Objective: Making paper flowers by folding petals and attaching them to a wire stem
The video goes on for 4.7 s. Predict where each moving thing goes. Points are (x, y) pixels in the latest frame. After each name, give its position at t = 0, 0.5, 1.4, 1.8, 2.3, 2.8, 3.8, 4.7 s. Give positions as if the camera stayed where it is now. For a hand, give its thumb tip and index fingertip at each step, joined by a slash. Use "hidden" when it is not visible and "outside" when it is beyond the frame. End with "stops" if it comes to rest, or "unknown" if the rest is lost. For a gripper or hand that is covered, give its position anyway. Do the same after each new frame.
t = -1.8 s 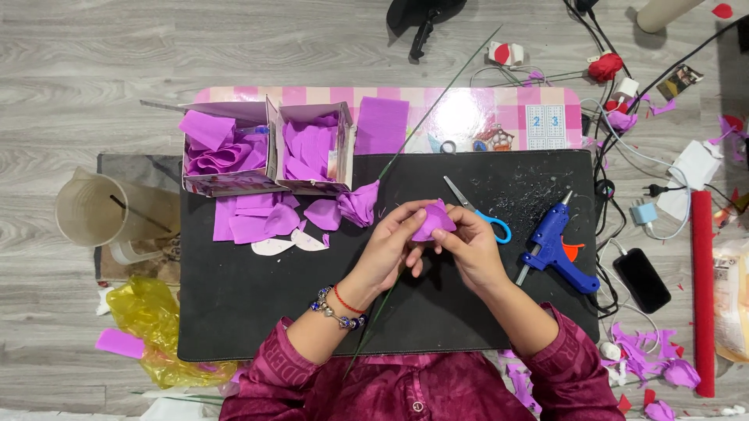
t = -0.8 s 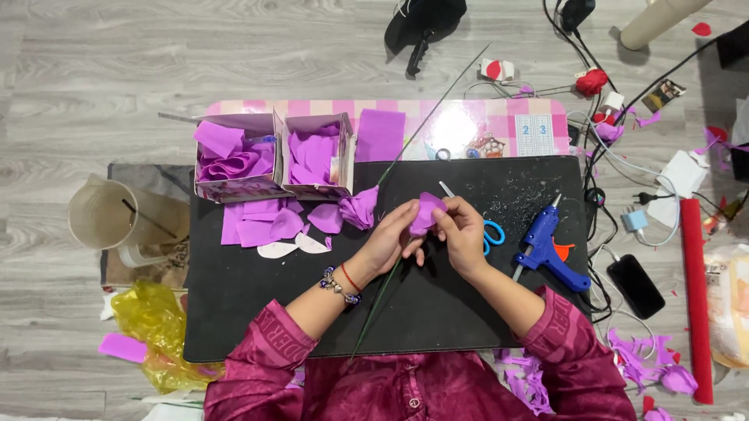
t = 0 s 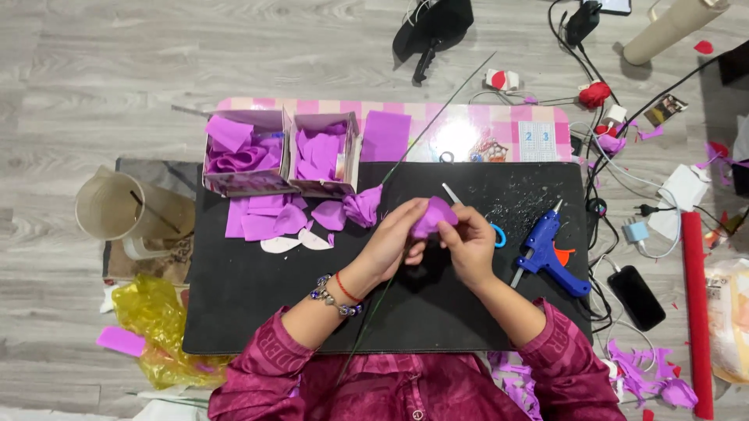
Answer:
purple paper flower bud on green wire stem: (427, 223) (421, 223) (431, 213) (427, 210) (430, 217) (429, 222) (427, 236) (428, 243)
purple crepe paper petal: (439, 214) (431, 211) (460, 221) (443, 231) (435, 224) (433, 227) (425, 244) (427, 248)
left hand: (425, 205)/(439, 204) (423, 211)/(432, 208) (416, 211)/(433, 200) (408, 205)/(432, 197) (419, 220)/(434, 204) (424, 221)/(442, 211) (418, 226)/(446, 225) (418, 232)/(448, 241)
right hand: (439, 221)/(444, 226) (432, 217)/(436, 222) (467, 229)/(455, 221) (448, 240)/(455, 240) (434, 232)/(446, 237) (431, 232)/(445, 238) (429, 253)/(439, 256) (433, 247)/(449, 242)

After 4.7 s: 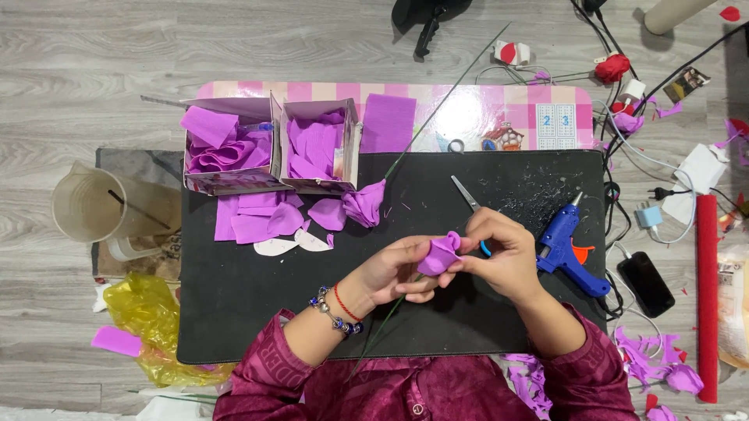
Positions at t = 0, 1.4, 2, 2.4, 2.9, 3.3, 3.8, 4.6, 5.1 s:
purple paper flower bud on green wire stem: (439, 254) (434, 224) (375, 328) (413, 387) (588, 292) (550, 266) (541, 262) (544, 278) (550, 286)
purple crepe paper petal: (438, 260) (436, 228) (382, 330) (431, 390) (600, 302) (553, 269) (548, 264) (556, 282) (564, 291)
left hand: (428, 241)/(462, 251) (430, 230)/(439, 211) (397, 358)/(380, 287) (426, 375)/(466, 375) (601, 297)/(645, 305) (543, 272)/(570, 247) (533, 264)/(558, 228) (540, 284)/(572, 240) (544, 301)/(576, 261)
right hand: (445, 259)/(463, 252) (427, 246)/(440, 241) (420, 295)/(433, 286) (469, 283)/(478, 275) outside (586, 278)/(564, 261) (577, 269)/(566, 269) (567, 244)/(562, 218) (565, 264)/(570, 257)

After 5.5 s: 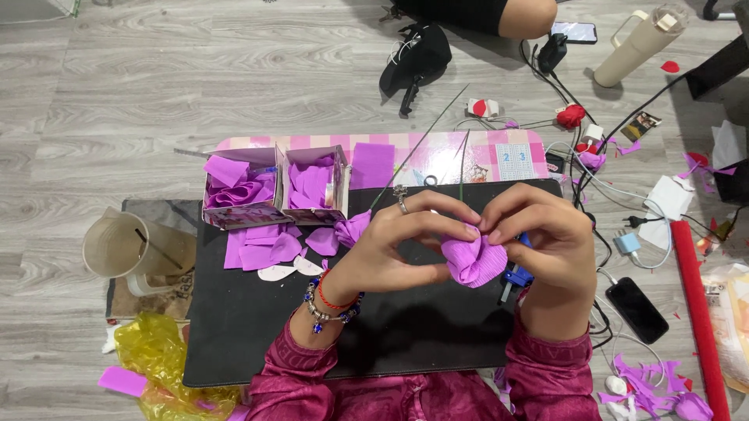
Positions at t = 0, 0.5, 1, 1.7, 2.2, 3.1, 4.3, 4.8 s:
purple paper flower bud on green wire stem: (472, 260) (472, 268) (470, 287) (465, 294) (424, 242) (449, 249) (453, 253) (441, 239)
purple crepe paper petal: (481, 262) (481, 271) (476, 289) (468, 296) (427, 241) (451, 249) (457, 256) (444, 241)
left hand: (464, 273)/(476, 237) (464, 276)/(476, 244) (459, 292)/(475, 266) (457, 296)/(478, 263) (433, 270)/(443, 221) (448, 255)/(447, 220) (450, 255)/(451, 228) (443, 245)/(441, 215)
right hand: (489, 248)/(488, 244) (488, 252)/(490, 256) (477, 262)/(487, 271) (473, 269)/(493, 253) (475, 240)/(479, 230) (451, 229)/(455, 220) (475, 270)/(474, 263) (503, 252)/(490, 247)

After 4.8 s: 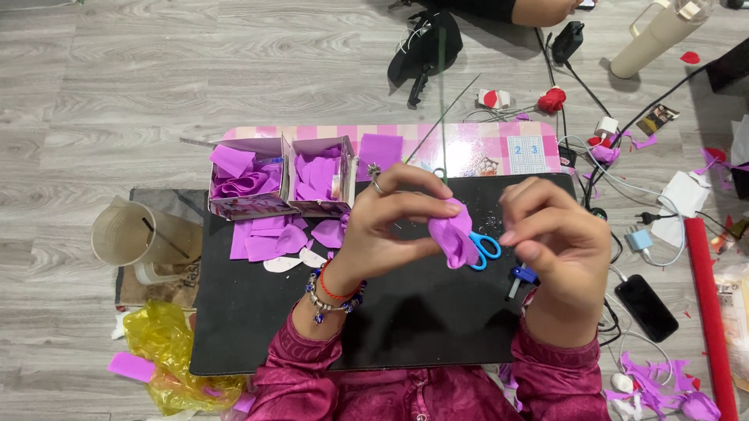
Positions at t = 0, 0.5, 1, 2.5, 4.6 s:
purple paper flower bud on green wire stem: (453, 235) (456, 212) (467, 230) (463, 235) hidden
purple crepe paper petal: (456, 237) (459, 216) (470, 233) (467, 237) (583, 185)
left hand: (455, 242)/(454, 211) (458, 219)/(450, 190) (467, 239)/(465, 208) (463, 247)/(464, 221) unknown
right hand: (518, 250)/(504, 245) (509, 227)/(504, 214) (486, 229)/(479, 230) (478, 231)/(473, 237) (610, 208)/(609, 192)

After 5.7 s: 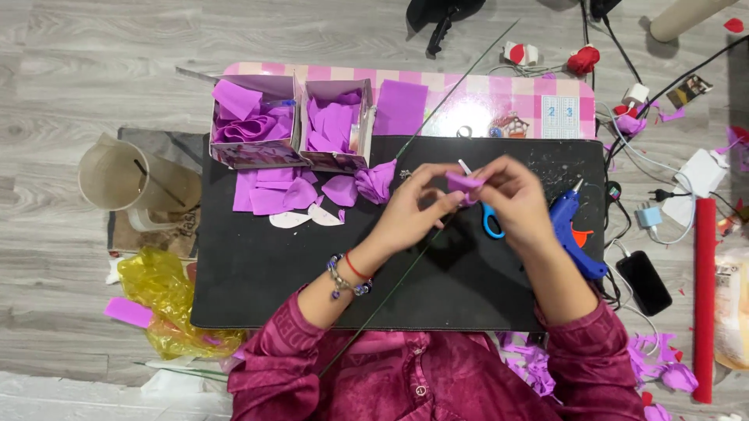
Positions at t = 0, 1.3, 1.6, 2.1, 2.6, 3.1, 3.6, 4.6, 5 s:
purple paper flower bud on green wire stem: (466, 194) (457, 173) (457, 173) (431, 161) (407, 153) stops
purple crepe paper petal: (463, 181) (471, 216) (455, 209) (463, 227) (463, 216) (452, 205) (450, 205) (439, 208) (442, 210)
blue-handled scissors: (487, 213) (487, 213) (487, 213) (482, 203) (491, 195) (486, 236) hidden hidden (471, 230)
left hand: (459, 195)/(457, 167) (462, 232)/(462, 199) (449, 212)/(457, 201) (456, 223)/(460, 218) (457, 220)/(458, 207) (451, 211)/(448, 201) (450, 208)/(445, 208) stops
right hand: (472, 185)/(482, 178) (472, 218)/(475, 211) (518, 177)/(513, 168) (478, 208)/(495, 202) (486, 205)/(485, 182) (483, 213)/(446, 187) (463, 215)/(446, 190) (457, 212)/(444, 194) (459, 225)/(466, 185)

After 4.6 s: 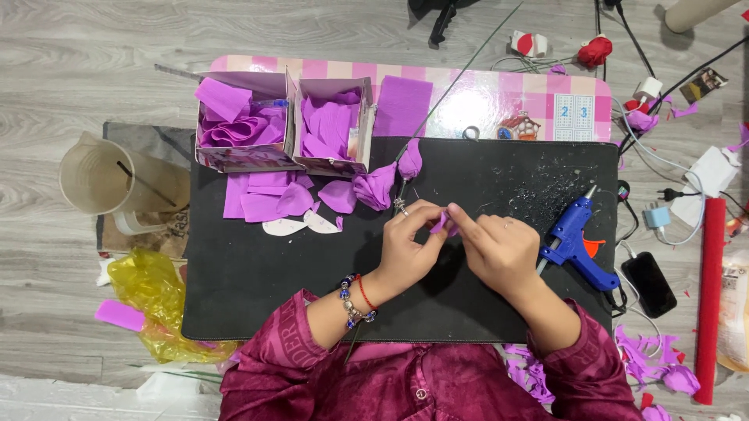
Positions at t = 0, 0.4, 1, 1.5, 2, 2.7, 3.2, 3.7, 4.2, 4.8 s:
right hand: (464, 226)/(450, 207) (466, 241)/(474, 198) (477, 242)/(497, 205) (458, 223)/(449, 204) (457, 230)/(451, 207) (460, 232)/(454, 205) (465, 245)/(477, 209) (462, 227)/(454, 214) (459, 230)/(449, 216) (461, 236)/(455, 215)

